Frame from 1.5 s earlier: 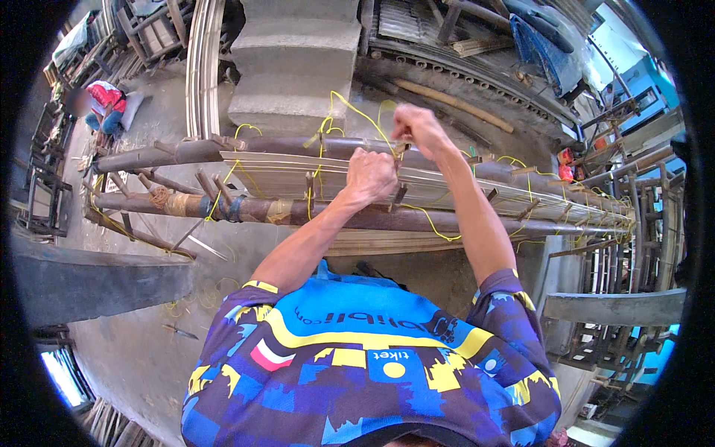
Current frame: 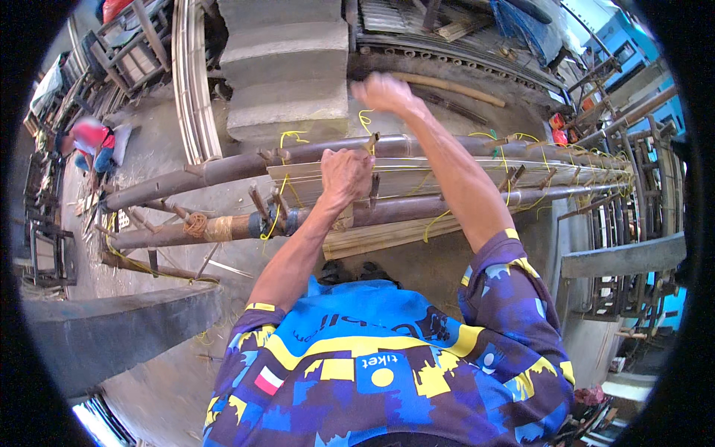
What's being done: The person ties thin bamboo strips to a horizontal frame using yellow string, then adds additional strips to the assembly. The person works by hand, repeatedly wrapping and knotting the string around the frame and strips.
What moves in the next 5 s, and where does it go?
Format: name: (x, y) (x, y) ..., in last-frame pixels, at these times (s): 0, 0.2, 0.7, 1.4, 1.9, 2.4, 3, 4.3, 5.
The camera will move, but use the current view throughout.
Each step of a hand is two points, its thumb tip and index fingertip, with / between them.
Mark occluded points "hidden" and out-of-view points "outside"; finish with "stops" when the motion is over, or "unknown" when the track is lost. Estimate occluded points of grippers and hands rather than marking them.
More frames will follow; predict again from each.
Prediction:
long thin bamboo strip: hidden hidden hidden hidden hidden hidden (516, 338) (434, 325) (549, 358)
yellow string: (283, 184) (283, 184) (283, 184) (287, 191) (290, 148) (287, 182) (328, 219) hidden hidden
yellow string: (370, 134) (373, 116) (373, 177) (385, 187) stops
left hand: (375, 159)/(367, 164) (372, 159)/(366, 166) (377, 113)/(373, 118) (290, 171)/(292, 164) (296, 158)/(298, 168) (290, 148)/(292, 161) (306, 97)/(298, 96) (417, 275)/(418, 273) (442, 317)/(439, 313)
right hand: (354, 90)/(362, 91) (376, 97)/(372, 110) (352, 237)/(354, 233) (277, 228)/(285, 235) (277, 76)/(298, 76) (274, 244)/(271, 241) (410, 231)/(395, 237) (379, 328)/(377, 328) (520, 362)/(522, 362)

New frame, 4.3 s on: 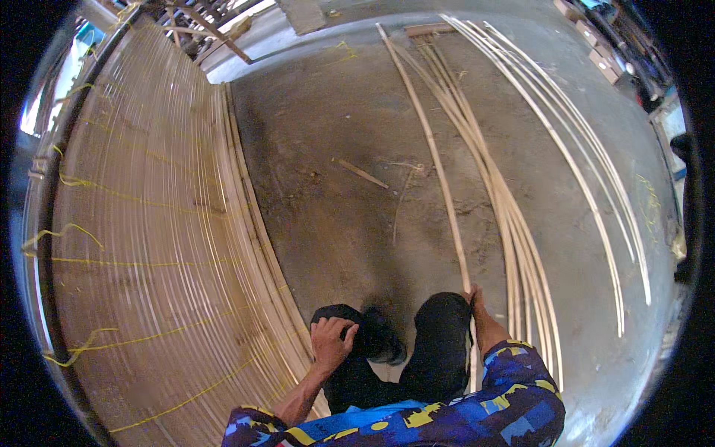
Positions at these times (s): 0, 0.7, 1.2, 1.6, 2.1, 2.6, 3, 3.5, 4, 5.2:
long thin bamboo strip: (452, 212) (484, 1) (138, 1) (42, 156) hidden (67, 330) (124, 382) (144, 399) (142, 398) (159, 367)
left hand: (353, 325)/(349, 325) (418, 295)/(413, 290) (292, 309)/(259, 295) outside unknown
right hand: (465, 288)/(466, 289) (509, 73)/(507, 65) outside (113, 108)/(109, 114) (84, 214)/(86, 212) (81, 285)/(76, 278) (124, 349)/(123, 342) outside outside (95, 403)/(110, 416)

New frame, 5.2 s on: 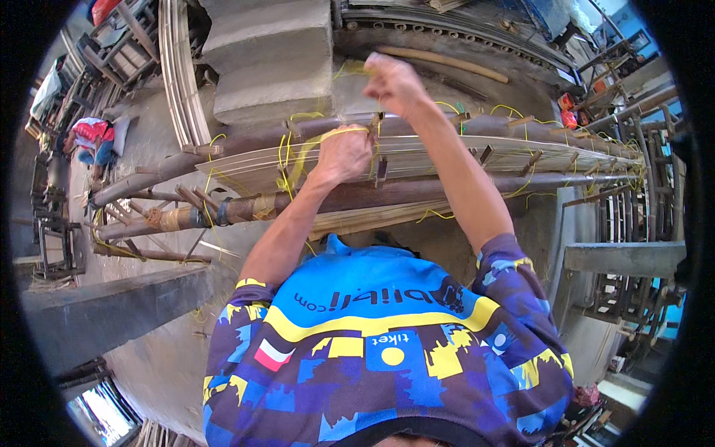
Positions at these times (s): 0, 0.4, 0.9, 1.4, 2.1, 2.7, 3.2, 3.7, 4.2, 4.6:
long thin bamboo strip: (408, 139) (420, 140) (433, 140) stops
yellow string: (210, 173) (210, 173) (210, 173) (210, 173) (210, 173) (180, 188) (159, 156) (162, 145) (188, 189) (267, 156)
yellow string: (369, 129) (367, 147) stops
yellow string: (460, 123) (460, 123) (466, 157) (453, 128) (461, 150) stops
left hand: (371, 140)/(363, 146) (379, 84)/(371, 93) (435, 147)/(426, 145) (442, 128)/(427, 135) (388, 85)/(382, 83) (198, 168)/(203, 163) (224, 159)/(220, 161) (215, 157)/(220, 162) (238, 117)/(226, 126) (302, 65)/(306, 47)
right hand: (379, 40)/(364, 58) (341, 214)/(338, 211) (466, 134)/(461, 146) (454, 94)/(453, 106) (321, 248)/(320, 245) (198, 197)/(215, 211) (146, 112)/(167, 125) (177, 161)/(184, 172) (192, 242)/(204, 242) (396, 212)/(379, 219)

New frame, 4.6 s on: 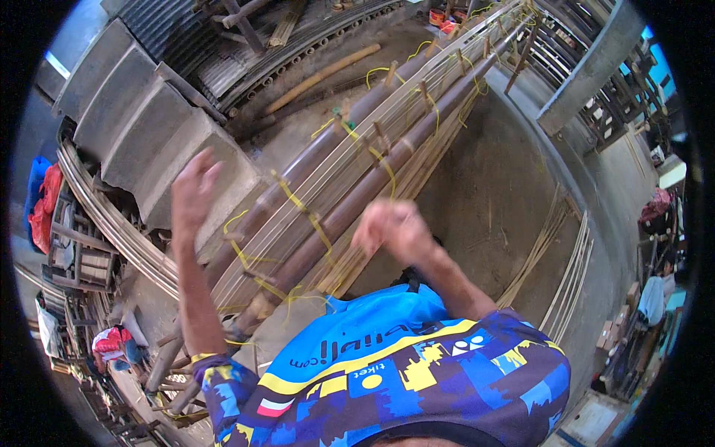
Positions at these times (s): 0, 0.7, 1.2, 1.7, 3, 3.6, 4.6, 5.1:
yellow string: hidden (382, 70) (417, 83) (409, 73) stops
yellow string: (476, 41) (476, 41) (476, 41) (470, 24) (457, 31) (451, 34) stops
yellow string: hidden hidden (477, 42) (477, 42) (477, 42) (477, 36) (468, 39) (473, 22)
left hand: (215, 170)/(208, 154) (388, 100)/(381, 114) (381, 79)/(385, 90) (363, 67)/(352, 67) (408, 33)/(409, 40) (431, 35)/(427, 41) (430, 36)/(430, 43) (480, 38)/(476, 42)
right hand: (374, 218)/(367, 235) (319, 38)/(320, 42) (423, 145)/(420, 142) (459, 79)/(463, 80) (463, 56)/(465, 64) (488, 51)/(491, 51) (482, 81)/(481, 80) (481, 4)/(483, 10)

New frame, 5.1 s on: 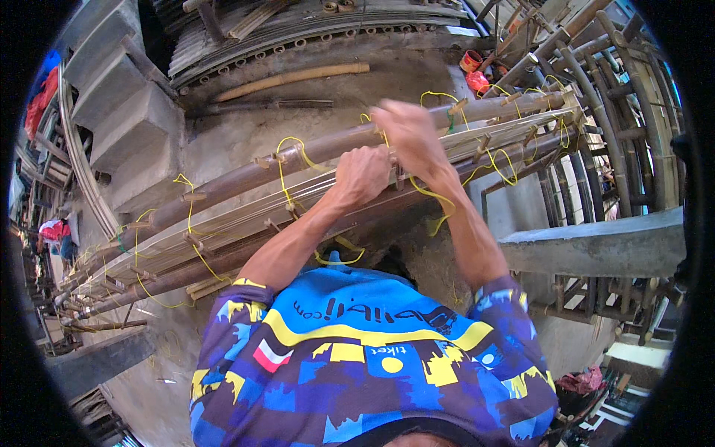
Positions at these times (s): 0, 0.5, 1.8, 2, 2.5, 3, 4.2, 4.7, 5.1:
yellow string: (402, 168) (376, 114) (357, 142) (357, 142) (357, 142) (357, 142) (357, 142) (357, 142) hidden
yellow string: (486, 151) hidden (456, 134) (436, 101) (439, 113) (453, 119) stops
yellow string: (523, 123) (523, 123) (523, 123) (523, 123) (523, 123) (521, 110) (497, 119) (507, 109) (507, 109)
yellow string: (562, 132) (562, 132) (562, 132) (562, 132) (562, 132) (562, 132) (562, 132) (555, 113) (570, 85)
left hand: (383, 164)/(375, 166) (393, 151)/(385, 146) (433, 136)/(423, 133) (429, 127)/(415, 132) (416, 118)/(405, 125) (428, 67)/(412, 66) (455, 77)/(449, 83) (514, 115)/(512, 113) (517, 107)/(507, 111)
right hand: (374, 116)/(388, 126) (353, 36)/(367, 59) (460, 154)/(464, 156) (431, 63)/(434, 71) (431, 155)/(429, 154) (495, 133)/(499, 131) (500, 171)/(494, 168) (546, 138)/(551, 136) (528, 58)/(521, 56)

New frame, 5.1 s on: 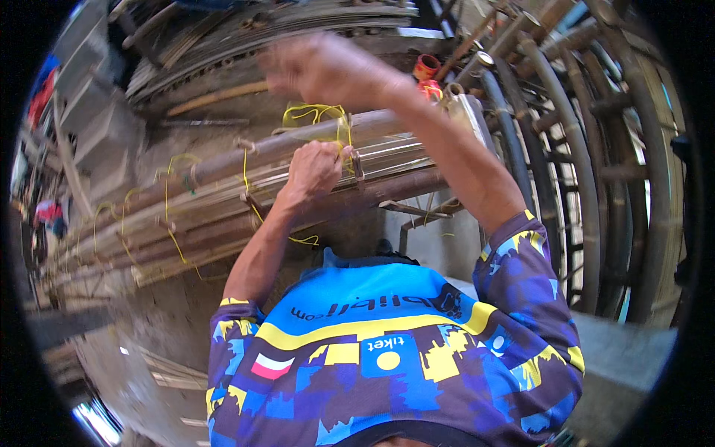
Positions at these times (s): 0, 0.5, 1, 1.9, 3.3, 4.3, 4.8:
yellow string: (335, 123) (337, 127) (359, 152) (354, 89) (360, 161) (353, 147) (353, 147)
yellow string: (453, 145) (453, 145) (453, 145) (453, 145) (453, 145) (455, 144) (429, 92)
left hand: (347, 154)/(334, 161) (347, 133)/(343, 137) (344, 68)/(343, 84) (333, 49)/(345, 53) (321, 84)/(321, 82) (433, 139)/(427, 134) (427, 127)/(412, 136)
right hand: (281, 85)/(289, 82) (330, 156)/(331, 160) (366, 231)/(369, 230) (356, 134)/(368, 154) (365, 220)/(390, 230) (488, 120)/(476, 131) (421, 47)/(419, 51)

